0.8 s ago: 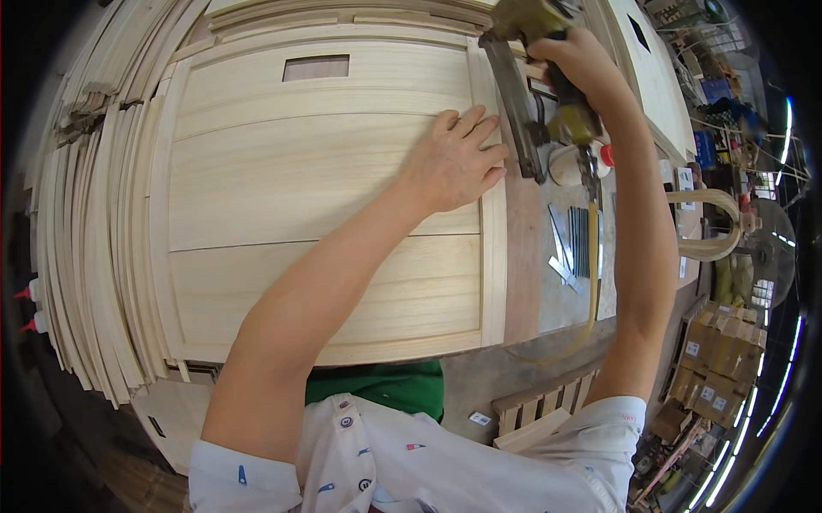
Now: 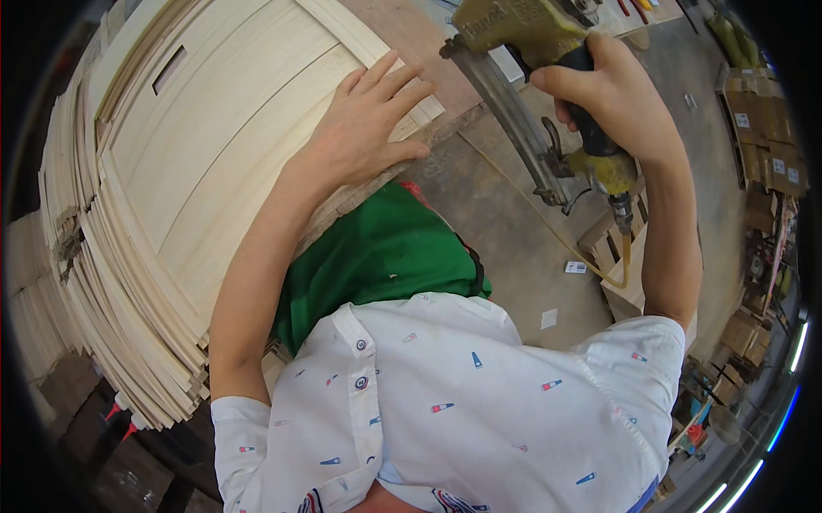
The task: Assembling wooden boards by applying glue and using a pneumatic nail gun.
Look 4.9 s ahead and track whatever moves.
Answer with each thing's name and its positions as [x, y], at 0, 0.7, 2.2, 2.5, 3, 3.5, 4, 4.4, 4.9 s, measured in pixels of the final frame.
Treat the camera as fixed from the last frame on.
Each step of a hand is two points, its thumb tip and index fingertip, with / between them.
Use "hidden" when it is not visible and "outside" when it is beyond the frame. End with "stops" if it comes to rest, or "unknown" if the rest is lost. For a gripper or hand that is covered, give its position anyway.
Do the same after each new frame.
olive-green pneumatic nail gun: [546, 71] [530, 101] outside outside outside outside outside [430, 6] [478, 27]
left hand: [422, 137]/[430, 89] [412, 130]/[430, 88] [430, 141]/[441, 96] [433, 138]/[441, 97] [431, 138]/[442, 98] [438, 141]/[426, 118] [437, 133]/[414, 132] [336, 45]/[333, 58] [307, 43]/[300, 31]
right hand: [536, 78]/[552, 84] [533, 129]/[554, 127] outside outside outside outside outside [437, 28]/[457, 29] [489, 49]/[503, 46]

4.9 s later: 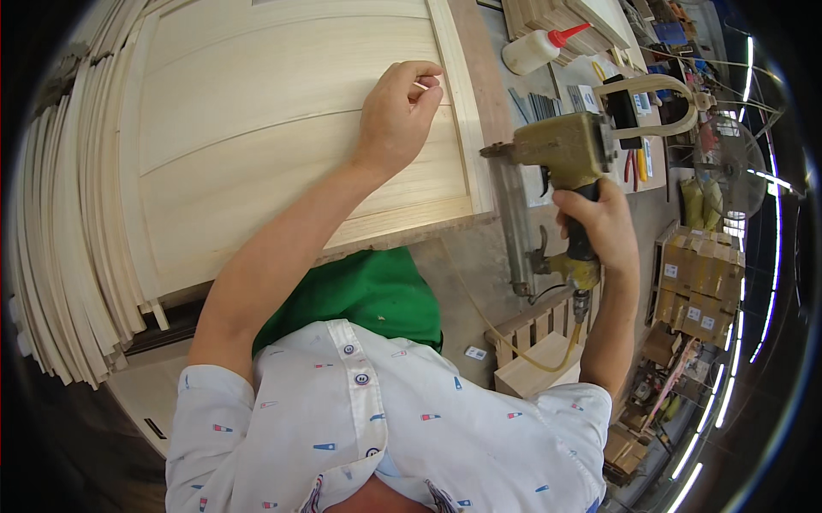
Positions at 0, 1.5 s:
olive-green pneumatic nail gun: [563, 177] [555, 111]
framed wooden panel with handle slot: [298, 92] [280, 132]
left hand: [440, 90]/[437, 73] [122, 238]/[96, 216]
right hand: [558, 194]/[562, 192] [496, 145]/[495, 117]

